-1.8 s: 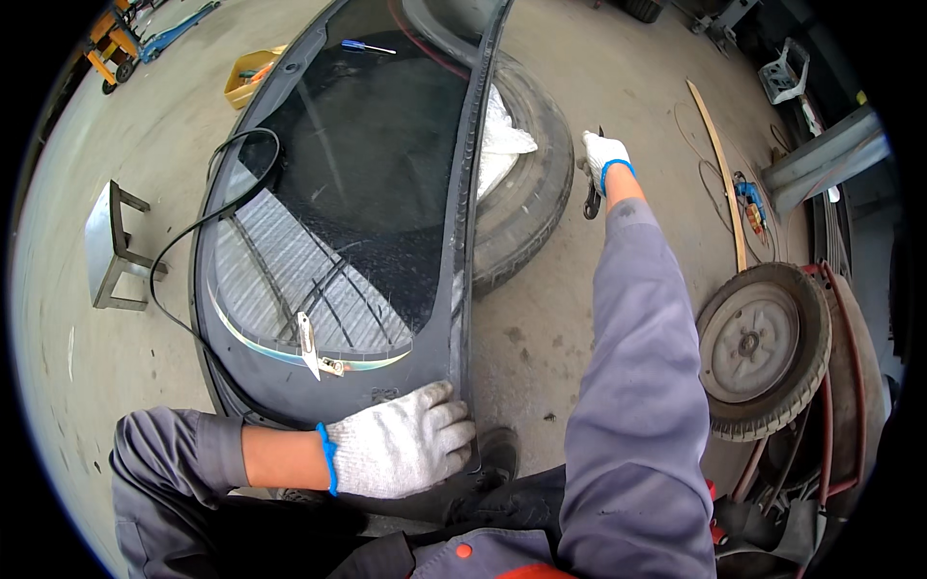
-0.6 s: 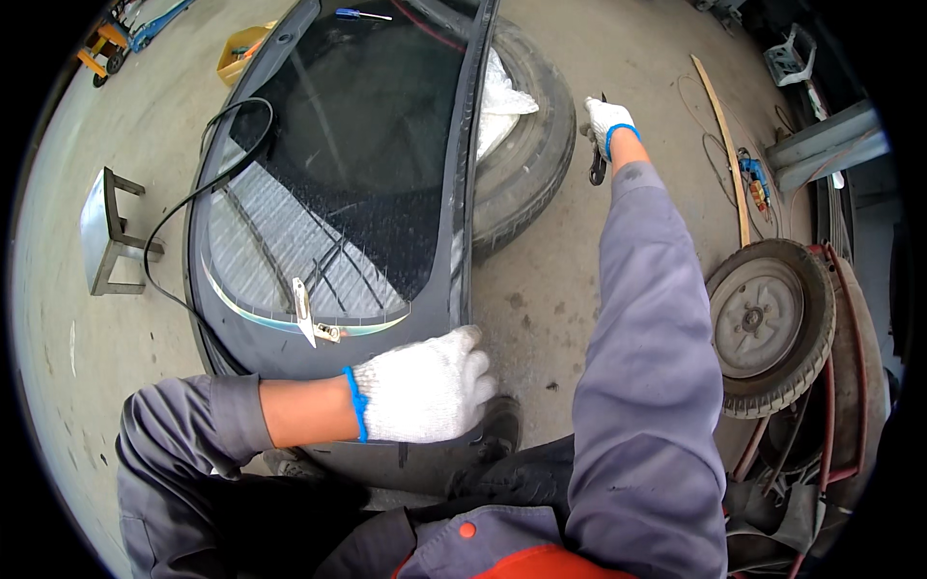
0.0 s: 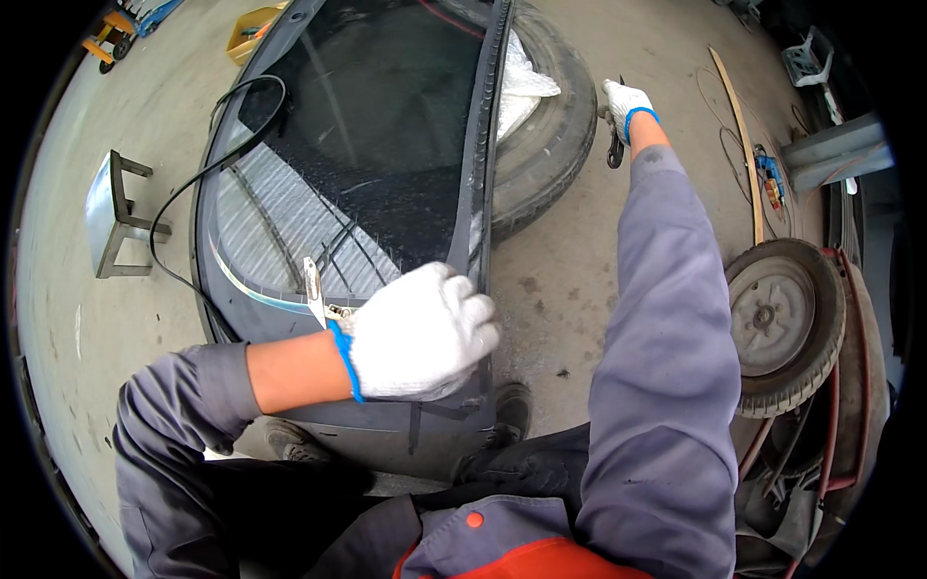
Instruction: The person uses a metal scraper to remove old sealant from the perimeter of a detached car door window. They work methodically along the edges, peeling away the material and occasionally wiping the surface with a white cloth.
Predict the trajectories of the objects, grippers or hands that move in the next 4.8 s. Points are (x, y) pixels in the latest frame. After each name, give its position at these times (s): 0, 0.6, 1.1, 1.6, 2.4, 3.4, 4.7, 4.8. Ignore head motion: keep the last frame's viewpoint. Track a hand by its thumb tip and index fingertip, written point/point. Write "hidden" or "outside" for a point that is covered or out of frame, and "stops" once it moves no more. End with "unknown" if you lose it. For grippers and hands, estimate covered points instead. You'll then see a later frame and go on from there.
black-handled metal scraper: (617, 127) (617, 131) (615, 134) (619, 142) (617, 137) (609, 91) (566, 90) (567, 91)
long black rubber seal strip: (177, 194) (177, 194) (177, 194) (177, 194) (163, 213) (195, 186) (179, 159) (183, 159)
left hand: (464, 362)/(478, 334) (435, 405)/(422, 380) (434, 395)/(428, 382) (234, 134)/(240, 129) (200, 160)/(189, 146) (193, 174)/(185, 166) (181, 159)/(179, 162) (182, 161)/(180, 162)
right hand: (599, 79)/(598, 99) (602, 82)/(601, 104) (604, 87)/(603, 111) (609, 91)/(606, 111) (604, 86)/(604, 112) (596, 49)/(591, 75) (542, 65)/(564, 79) (540, 66)/(563, 79)

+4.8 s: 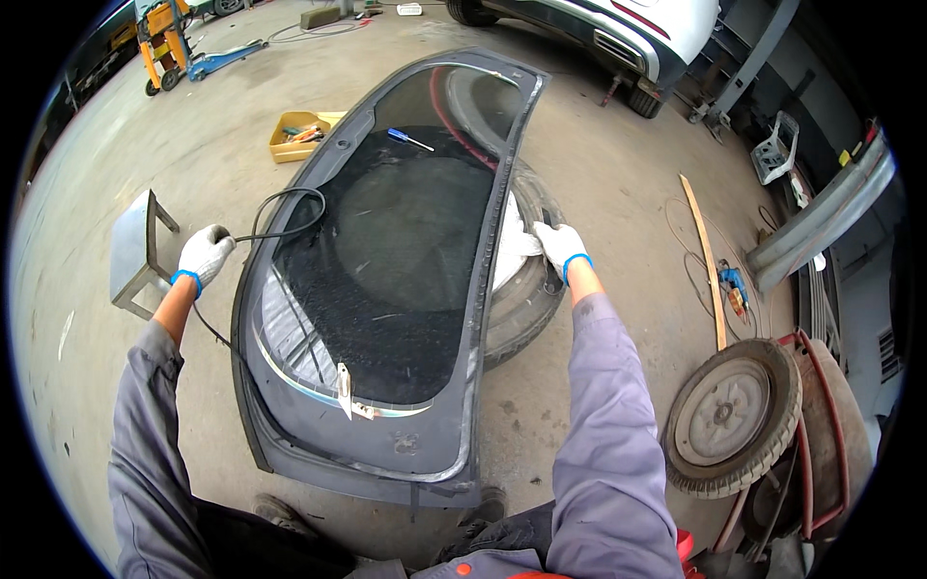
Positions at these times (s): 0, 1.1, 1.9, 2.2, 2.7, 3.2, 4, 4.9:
black-handled metal scraper: (552, 243) (555, 229) (559, 226) (544, 235) (512, 251) (518, 271) (520, 240) (532, 238)
long black rubber seal strip: (232, 240) (230, 253) (238, 251) (249, 246) (244, 249) (250, 247) (234, 197) (247, 279)
left hand: (230, 242)/(225, 240) (224, 253)/(230, 246) (234, 251)/(232, 238) (241, 242)/(240, 224) (239, 245)/(233, 233) (244, 246)/(239, 235) (234, 206)/(233, 202) (419, 466)/(433, 439)
right hand: (532, 223)/(549, 232) (536, 221)/(551, 229) (540, 220)/(560, 228) (519, 235)/(544, 229) (497, 267)/(505, 247) (493, 268)/(499, 252) (501, 246)/(507, 246) (496, 208)/(512, 218)

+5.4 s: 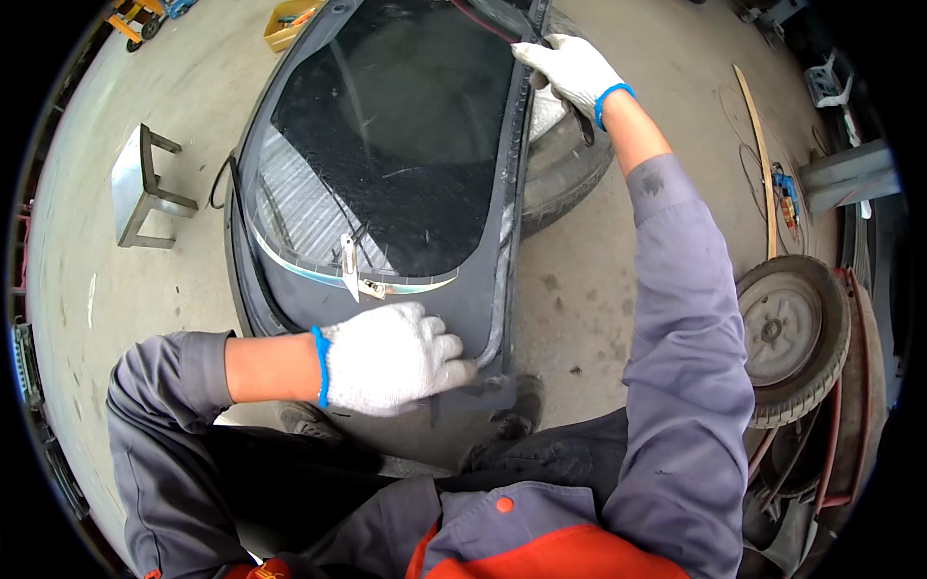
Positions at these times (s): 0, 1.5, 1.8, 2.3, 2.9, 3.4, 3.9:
black-handled metal scraper: (574, 104) (563, 115) (561, 119) (563, 107) (563, 105) (553, 112) (557, 114)
left hand: (422, 392)/(457, 366) (487, 403)/(486, 386) (487, 398)/(485, 379) (496, 403)/(497, 387) (507, 399)/(504, 383) (501, 387)/(500, 378) (501, 387)/(502, 372)
right hand: (514, 50)/(534, 64) (496, 60)/(519, 73) (492, 64)/(519, 77) (514, 64)/(532, 78) (511, 68)/(528, 78) (498, 71)/(524, 79) (501, 69)/(524, 81)

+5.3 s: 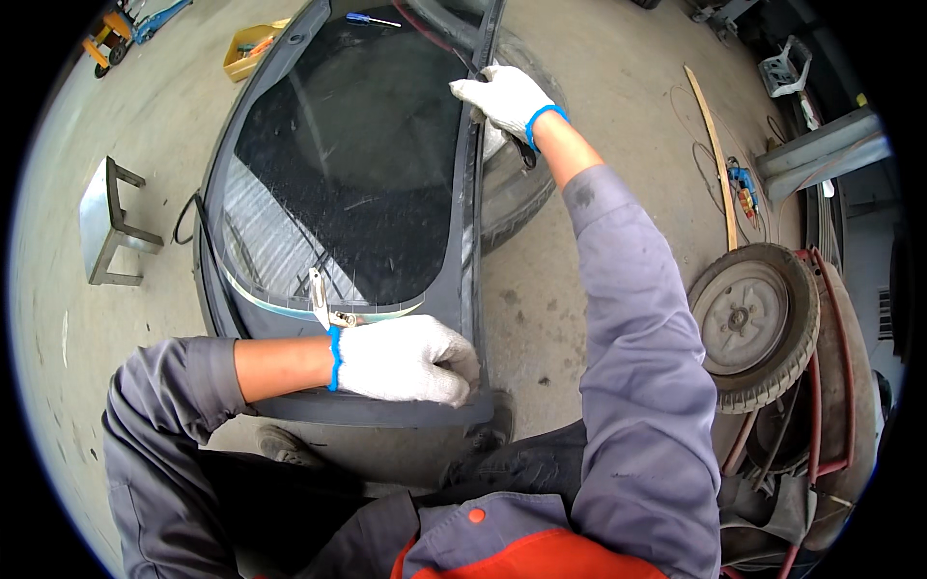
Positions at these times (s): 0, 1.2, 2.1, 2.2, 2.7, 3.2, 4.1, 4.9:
black-handled metal scraper: (514, 133) (514, 134) (516, 123) (511, 125) (519, 130) (555, 143) (515, 262) (529, 392)
left hand: (461, 398)/(462, 392) (414, 470)/(411, 463) (400, 401)/(400, 387) (394, 392)/(393, 381) (414, 409)/(393, 383) (428, 406)/(406, 390) (410, 408)/(395, 388) (447, 394)/(446, 370)
right hand: (451, 88)/(476, 99) (460, 94)/(480, 98) (454, 80)/(477, 91) (442, 75)/(468, 85) (439, 78)/(471, 95) (514, 85)/(529, 104) (483, 252)/(505, 254) (524, 403)/(540, 383)

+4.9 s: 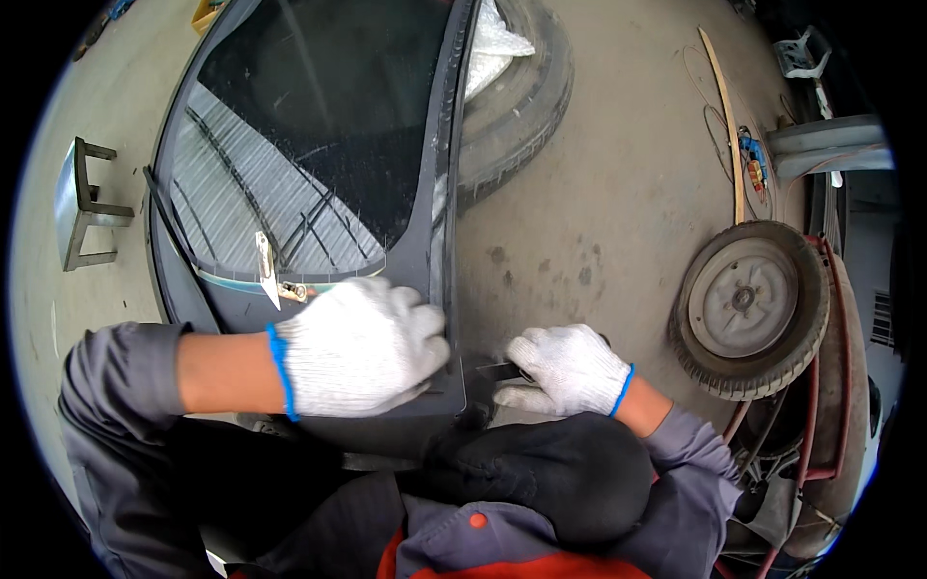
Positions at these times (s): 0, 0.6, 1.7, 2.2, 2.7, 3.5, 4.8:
black-handled metal scraper: (513, 372) (497, 377) (499, 376) (484, 384) (491, 363) (434, 437) (424, 408)
long black rubber seal strip: (155, 191) (154, 192) (153, 198) (156, 181) (151, 181) (150, 192) (108, 195)
left hand: (414, 380)/(413, 350) (381, 393)/(365, 366) (381, 393)/(367, 368) (389, 396)/(369, 370) (317, 405)/(307, 384) (348, 359)/(320, 364) (365, 377)/(341, 399)
right hand: (507, 385)/(526, 360) (491, 392)/(522, 370) (493, 394)/(523, 370) (475, 401)/(512, 376) (462, 401)/(515, 368) (417, 452)/(467, 451) (406, 407)/(450, 432)

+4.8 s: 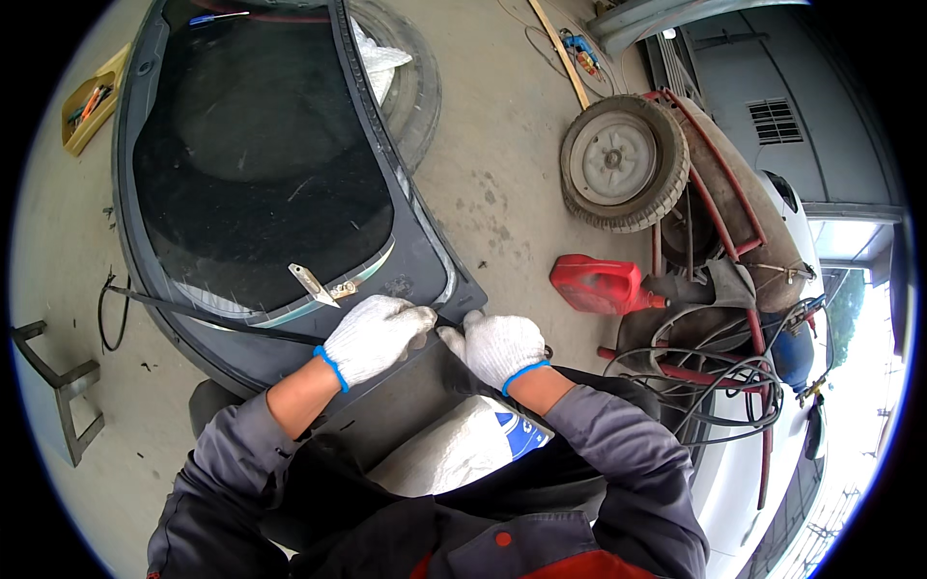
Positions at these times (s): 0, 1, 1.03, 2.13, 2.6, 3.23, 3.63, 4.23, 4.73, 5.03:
black-handled metal scraper: (455, 327) (471, 304) (472, 304) (419, 363) (412, 357) (415, 355) (434, 341) (468, 315) (410, 360) (443, 330)
left hand: (428, 310)/(413, 345) (426, 321)/(417, 342) (425, 318)/(417, 340) (433, 283)/(425, 308) (424, 274)/(425, 298) (421, 282)/(420, 301) (418, 286)/(412, 309) (418, 275)/(409, 304) stops
right hand: (445, 332)/(479, 334) (455, 306)/(485, 312) (455, 305)/(486, 312) (412, 370)/(451, 374) (404, 365)/(439, 372) (407, 360)/(443, 369) (420, 346)/(452, 360) (462, 321)/(494, 338) (405, 362)/(441, 370) (436, 332)/(468, 348)

